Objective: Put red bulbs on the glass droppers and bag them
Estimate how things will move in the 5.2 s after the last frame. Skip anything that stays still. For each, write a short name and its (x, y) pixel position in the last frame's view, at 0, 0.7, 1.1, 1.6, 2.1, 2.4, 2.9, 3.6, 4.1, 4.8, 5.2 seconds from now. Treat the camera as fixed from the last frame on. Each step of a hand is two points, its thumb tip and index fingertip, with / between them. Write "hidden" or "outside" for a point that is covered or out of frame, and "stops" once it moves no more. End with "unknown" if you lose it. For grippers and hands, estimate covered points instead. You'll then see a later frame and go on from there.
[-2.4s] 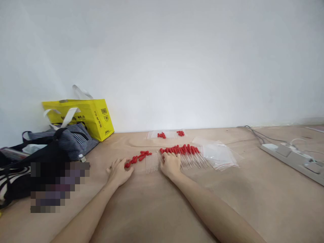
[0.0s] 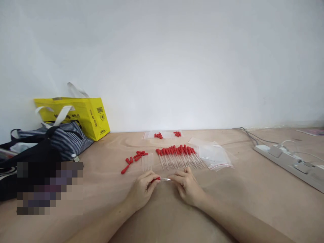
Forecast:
red rubber bulb: (156, 180) (157, 188) (156, 182) (164, 153) hidden hidden hidden hidden hidden hidden hidden
clear glass dropper tube: (168, 180) (168, 186) (166, 183) (167, 160) hidden hidden hidden hidden hidden hidden hidden
red rubber bulb: (125, 169) (125, 169) (125, 169) (127, 168) (126, 167) (134, 164) (143, 171) (157, 176) (155, 177) (159, 187) (159, 187)
clear glass dropper tube: hidden hidden hidden hidden hidden hidden (161, 160) (168, 177) (167, 179) (169, 184) (169, 186)
left hand: (159, 179)/(162, 181) (162, 187)/(162, 191) (161, 184)/(162, 187) (127, 168)/(127, 163) (128, 166)/(129, 165) (137, 165)/(139, 164) (145, 172)/(148, 170) (159, 177)/(162, 177) (158, 177)/(161, 177) (162, 187)/(164, 190) (162, 186)/(164, 190)
right hand: (177, 181)/(168, 182) (174, 185)/(169, 190) (171, 185)/(167, 187) (169, 162)/(167, 159) (159, 158)/(159, 160) (153, 159)/(155, 162) (163, 163)/(161, 165) (174, 183)/(167, 180) (172, 185)/(164, 182) (176, 185)/(168, 187) (173, 184)/(167, 189)

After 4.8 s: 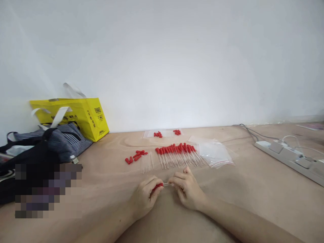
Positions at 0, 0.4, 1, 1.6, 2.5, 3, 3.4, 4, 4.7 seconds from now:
red rubber bulb: (158, 186) (159, 187) (158, 156) (156, 151) hidden hidden hidden hidden hidden
clear glass dropper tube: (169, 184) (169, 185) (162, 163) hidden hidden hidden hidden hidden hidden
red rubber bulb: (128, 161) (128, 161) (128, 161) (126, 159) (156, 176) (158, 176) (155, 179) (159, 187) (165, 156)
clear glass dropper tube: hidden hidden hidden hidden (177, 169) (169, 176) (167, 178) (170, 185) (172, 162)
left hand: (162, 186)/(164, 189) (162, 186)/(164, 190) (131, 158)/(129, 154) (132, 161)/(130, 159) (159, 178)/(153, 178) (162, 178)/(164, 177) (160, 178)/(162, 181) (163, 188)/(165, 191) (139, 161)/(139, 156)
right hand: (176, 184)/(168, 187) (173, 183)/(167, 188) (164, 166)/(162, 161) (154, 158)/(154, 159) (186, 175)/(177, 171) (176, 180)/(173, 183) (179, 183)/(170, 183) (177, 187)/(172, 189) (175, 166)/(172, 161)

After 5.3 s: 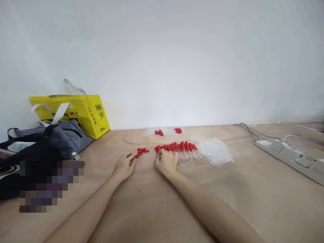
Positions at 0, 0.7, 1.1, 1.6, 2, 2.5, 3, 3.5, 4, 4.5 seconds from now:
red rubber bulb: (132, 159) (129, 157) (129, 154) (155, 168) (160, 172) (159, 176) (162, 181) (161, 175) (160, 151) (158, 151)
clear glass dropper tube: hidden hidden (154, 158) (177, 165) (171, 172) (169, 175) (170, 181) (168, 176) (164, 157) hidden
left hand: (135, 159)/(137, 154) (131, 158)/(132, 158) (128, 156)/(130, 151) (156, 171)/(159, 167) (159, 174)/(165, 170) (160, 176)/(163, 178) (164, 182)/(165, 185) (163, 177)/(164, 180) (133, 148)/(136, 145) (146, 148)/(149, 152)
right hand: (160, 158)/(159, 156) (151, 158)/(153, 160) (158, 162)/(160, 162) (186, 172)/(177, 167) (178, 175)/(169, 172) (181, 180)/(169, 177) (181, 185)/(170, 182) (173, 179)/(168, 180) (165, 158)/(163, 157) (161, 156)/(160, 158)

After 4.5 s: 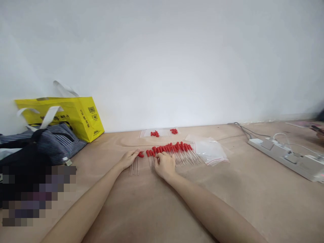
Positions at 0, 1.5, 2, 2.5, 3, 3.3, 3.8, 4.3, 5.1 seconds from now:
red rubber bulb: hidden (125, 164) (128, 166) (133, 160) (121, 168) (118, 168) (117, 172) (124, 169) (152, 180)
clear glass dropper tube: hidden hidden hidden hidden (170, 168) (174, 167) (171, 169) (171, 169) (163, 177)
red rubber bulb: hidden (133, 178) (133, 178) (133, 178) (127, 180) (123, 180) (130, 177) (137, 174) (137, 174)
left hand: (141, 150)/(144, 154) (130, 160)/(128, 157) (124, 159)/(122, 155) (128, 153)/(134, 155) (117, 159)/(121, 162) (113, 167)/(118, 168) (125, 172)/(122, 168) (126, 169)/(130, 163) (155, 182)/(157, 177)
right hand: (157, 158)/(156, 160) (152, 178)/(154, 177) (149, 176)/(153, 179) (154, 169)/(158, 177) (178, 175)/(172, 174) (179, 173)/(176, 174) (178, 174)/(174, 175) (178, 174)/(171, 172) (170, 182)/(168, 183)

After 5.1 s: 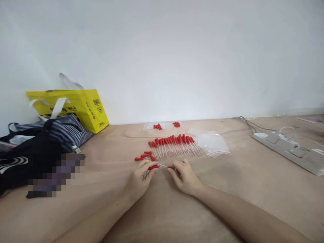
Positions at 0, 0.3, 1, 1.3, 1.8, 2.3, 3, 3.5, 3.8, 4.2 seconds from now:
red rubber bulb: (153, 167) (153, 165) (155, 174) (156, 176) (157, 173) (181, 142) hidden hidden hidden hidden
clear glass dropper tube: (164, 165) (165, 164) (165, 173) (165, 175) (164, 173) hidden hidden hidden hidden hidden
red rubber bulb: (139, 159) (139, 159) (139, 159) (139, 159) (139, 159) (139, 159) (136, 156) (134, 153) (140, 156) (151, 164)
clear glass dropper tube: (154, 166) (154, 166) (154, 166) (154, 166) (154, 166) (154, 166) (153, 163) (153, 161) (160, 163) (162, 169)
left hand: (156, 169)/(158, 166) (155, 166)/(157, 164) (156, 174)/(159, 174) (159, 177)/(161, 177) (157, 173)/(162, 173) (136, 156)/(138, 154) (138, 159)/(140, 158) (136, 156)/(137, 154) (143, 158)/(144, 156) (155, 167)/(156, 167)
right hand: (171, 170)/(168, 172) (171, 169)/(169, 171) (172, 173)/(167, 176) (172, 176)/(167, 178) (170, 172)/(166, 175) (183, 146)/(182, 144) (153, 164)/(158, 165) (158, 165)/(161, 165) (168, 166)/(169, 170) (170, 175)/(166, 174)

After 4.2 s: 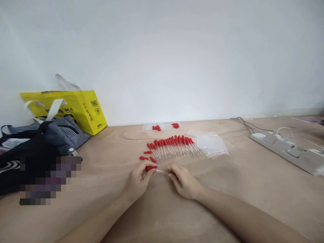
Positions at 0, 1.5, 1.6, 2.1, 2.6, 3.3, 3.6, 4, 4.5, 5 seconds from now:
red rubber bulb: (151, 167) (157, 173) (155, 170) (164, 146) hidden hidden hidden hidden hidden hidden
clear glass dropper tube: (161, 171) (166, 173) (165, 171) (165, 155) hidden hidden hidden hidden hidden hidden
red rubber bulb: (144, 158) (144, 158) (144, 158) (144, 158) (143, 159) (136, 153) (135, 152) (140, 147) (142, 155) (153, 163)
clear glass dropper tube: hidden hidden hidden hidden hidden (169, 170) (171, 160) (169, 161) (167, 162) (164, 164)
left hand: (155, 169)/(156, 169) (161, 173)/(161, 175) (159, 171)/(160, 173) (139, 157)/(141, 155) (141, 160)/(143, 159) (135, 155)/(138, 153) (136, 153)/(138, 151) (141, 147)/(143, 146) (144, 157)/(144, 155) (155, 164)/(156, 161)
right hand: (170, 177)/(166, 176) (168, 175)/(163, 176) (169, 173)/(163, 172) (165, 156)/(163, 152) (153, 155)/(155, 158) (173, 173)/(174, 174) (175, 165)/(174, 167) (175, 165)/(173, 167) (173, 165)/(168, 165) (170, 166)/(165, 165)

